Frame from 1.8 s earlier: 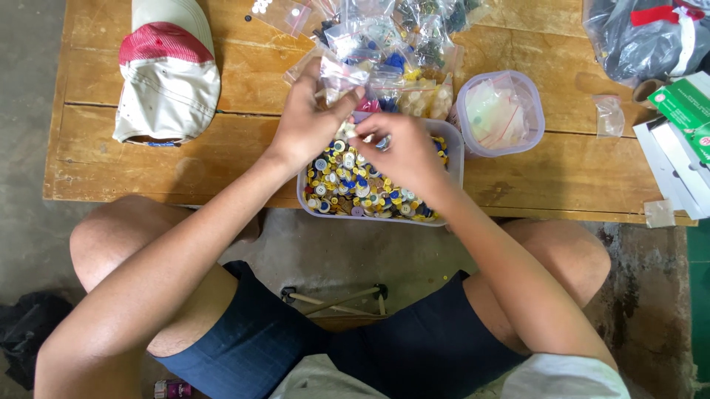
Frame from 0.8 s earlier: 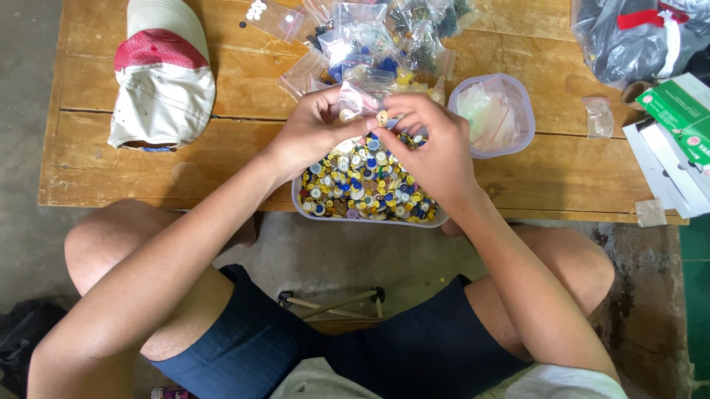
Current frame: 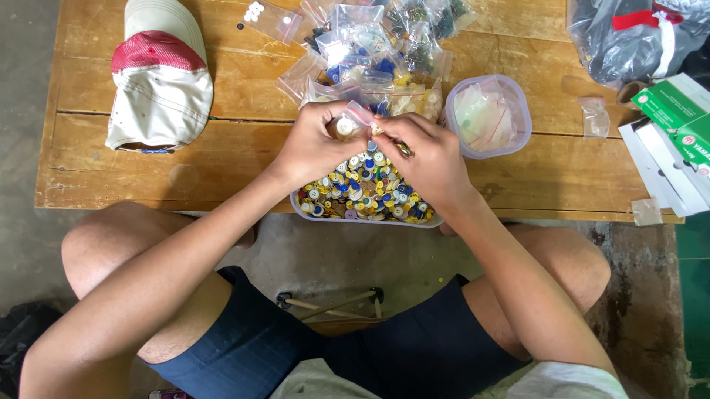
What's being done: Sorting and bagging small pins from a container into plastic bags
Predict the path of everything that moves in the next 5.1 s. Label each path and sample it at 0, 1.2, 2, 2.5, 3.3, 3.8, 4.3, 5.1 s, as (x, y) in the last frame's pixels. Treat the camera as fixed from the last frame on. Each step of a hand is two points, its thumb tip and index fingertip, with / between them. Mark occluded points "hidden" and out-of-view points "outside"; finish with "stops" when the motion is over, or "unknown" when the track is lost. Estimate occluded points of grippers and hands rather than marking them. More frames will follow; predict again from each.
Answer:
small zip bag of cream buttons: (351, 122) (355, 130) (360, 140) (346, 133) (344, 136) (349, 164) (347, 150) (346, 144)
cream button: (376, 129) (389, 108) (375, 136) hidden hidden hidden hidden hidden
left hand: (372, 136)/(384, 119) (351, 99)/(372, 101) (376, 116)/(391, 123) (362, 134)/(349, 134) (352, 135)/(338, 130) (333, 194)/(345, 154) (340, 173)/(345, 141) (342, 176)/(348, 136)
right hand: (378, 132)/(374, 121) (396, 109)/(385, 92) (382, 127)/(372, 128) (395, 166)/(409, 189) (384, 160)/(369, 153) (345, 206)/(360, 153) (363, 180)/(363, 147) (366, 150)/(359, 145)

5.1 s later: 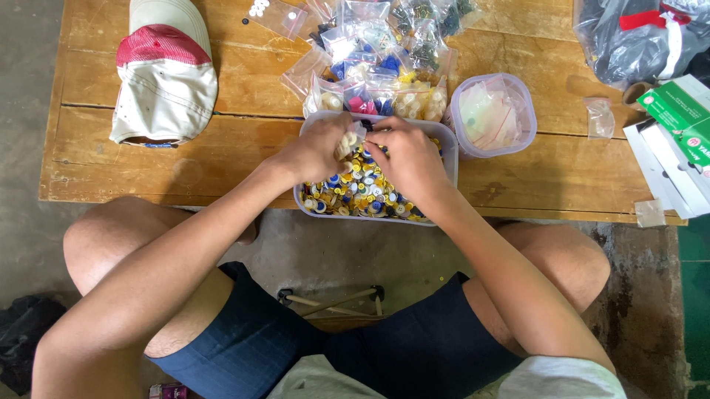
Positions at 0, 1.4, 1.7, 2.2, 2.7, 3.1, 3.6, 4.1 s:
small zip bag of cream buttons: (351, 140) (344, 150) (345, 149) (340, 138) (338, 117) (350, 128) (354, 134) (354, 135)
few cream buttons: hidden hidden hidden hidden (367, 138) (380, 112) (372, 129) hidden
left hand: (347, 171)/(353, 131) (322, 174)/(340, 142) (320, 166)/(336, 145) (326, 167)/(340, 127) (355, 138)/(350, 112) (366, 147)/(363, 128) (371, 153)/(362, 130) (365, 152)/(358, 126)
right hand: (371, 146)/(364, 141) (368, 161)/(356, 159) (363, 164)/(352, 163) (348, 167)/(343, 162) (362, 148)/(362, 138) (384, 119)/(381, 109) (375, 136)/(357, 115) (360, 152)/(354, 119)

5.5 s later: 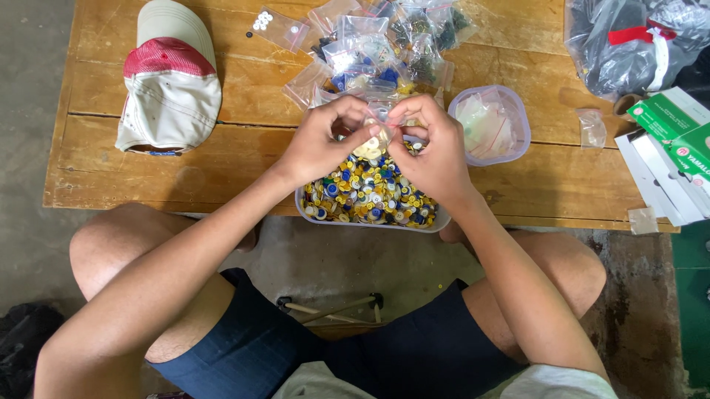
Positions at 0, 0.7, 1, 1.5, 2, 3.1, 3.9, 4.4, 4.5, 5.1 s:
small zip bag of cream buttons: (373, 137) (357, 104) (337, 82) (382, 107) (387, 99) stops
small clear zip bag: hidden hidden hidden hidden hidden (352, 154) (367, 138) (379, 131) (378, 141) (371, 146)
left hand: (373, 130)/(378, 117) (352, 93)/(356, 94) (334, 70)/(338, 74) (378, 99)/(385, 102) (374, 80)/(366, 57) (363, 141)/(362, 141) (357, 154)/(363, 146) (364, 130)/(370, 124) (365, 134)/(373, 126) (366, 145)/(373, 135)
right hand: (394, 133)/(393, 115) (411, 89)/(402, 94) (444, 100)/(456, 90) (454, 128)/(460, 141) (453, 129)/(457, 133) (376, 140)/(365, 128) (401, 130)/(397, 129) (379, 133)/(370, 122) (373, 132)/(365, 125) (386, 141)/(382, 129)

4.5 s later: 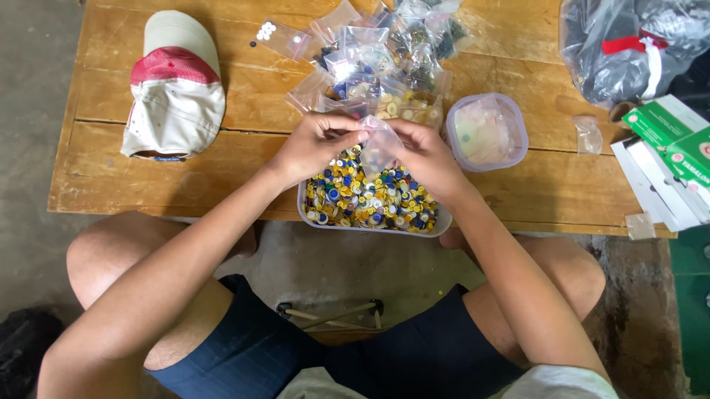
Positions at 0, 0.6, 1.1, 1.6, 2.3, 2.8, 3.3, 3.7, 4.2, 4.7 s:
small clear zip bag: (379, 144) (372, 149) (357, 161) (356, 162) (353, 172) (357, 163) (351, 158) (351, 163) stops
left hand: (367, 138)/(375, 129) (368, 148)/(375, 138) (371, 136)/(378, 143) (374, 135)/(377, 160) (360, 187)/(351, 169) (365, 178)/(363, 161) (361, 173)/(359, 154) (370, 180)/(363, 152) (364, 182)/(364, 157) (359, 181)/(361, 156)
right hand: (375, 135)/(367, 129) (387, 144)/(383, 133) (372, 155)/(376, 133) (369, 164)/(358, 143) (366, 199)/(376, 160) (375, 178)/(373, 163) (385, 170)/(373, 154) (393, 157)/(373, 145) (394, 168)/(379, 151) (390, 164)/(379, 148)

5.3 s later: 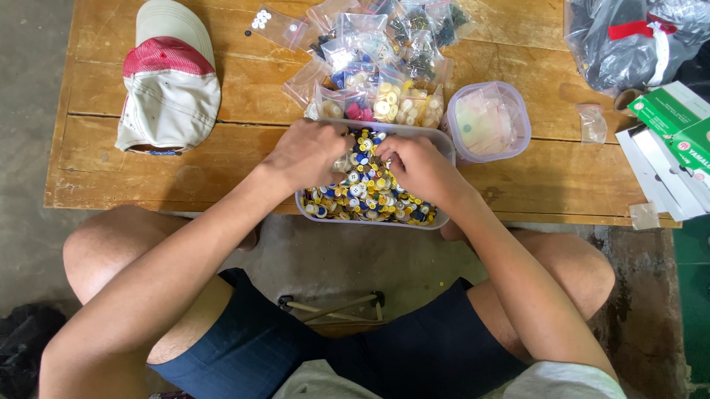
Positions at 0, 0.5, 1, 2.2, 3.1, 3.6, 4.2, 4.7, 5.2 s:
small clear zip bag: (343, 163) (340, 144) (344, 151) (350, 134) (358, 164) (357, 168) (356, 168) (361, 161) (358, 169)
left hand: (342, 176)/(342, 156) (352, 141)/(342, 141) (366, 158)/(348, 144) (370, 137)/(364, 120) (369, 187)/(372, 156) (369, 192)/(373, 160) (367, 190)/(372, 158) (374, 159)/(374, 155) (372, 180)/(371, 162)
right hand: (392, 157)/(379, 154) (358, 188)/(348, 171) (376, 154)/(369, 150) (385, 206)/(387, 194) (400, 178)/(397, 167) (404, 176)/(406, 168) (403, 181)/(400, 176) (399, 191)/(395, 175) (399, 189)/(398, 180)

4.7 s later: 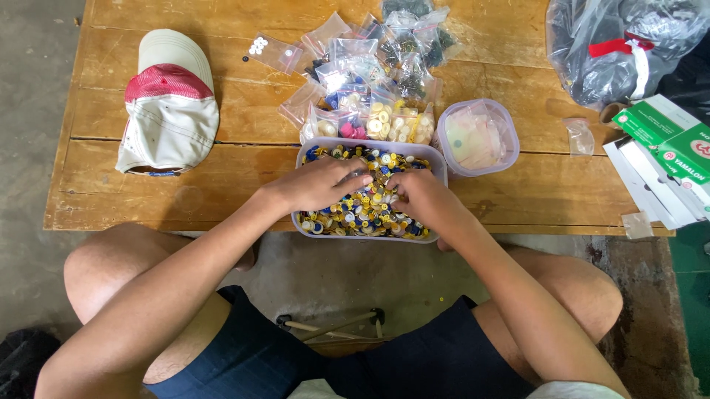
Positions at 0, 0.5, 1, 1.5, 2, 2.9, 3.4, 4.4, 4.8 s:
small clear zip bag: (355, 178) (353, 185) (352, 186) (353, 189) (353, 185) (353, 176) (348, 168) (359, 166) (349, 140)
left hand: (367, 175)/(367, 172) (366, 197)/(365, 179) (364, 204)/(367, 176) (363, 204)/(364, 181) (361, 199)/(366, 178) (364, 182)/(370, 176) (364, 172)/(370, 171) (380, 187)/(388, 137) (353, 122)/(363, 127)
right hand: (394, 207)/(390, 191) (394, 205)/(393, 196) (390, 207)/(387, 196) (384, 210)/(380, 202) (385, 190)/(384, 187) (380, 182)/(371, 179) (379, 179)/(373, 166) (386, 169)/(373, 150) (402, 182)/(398, 174)

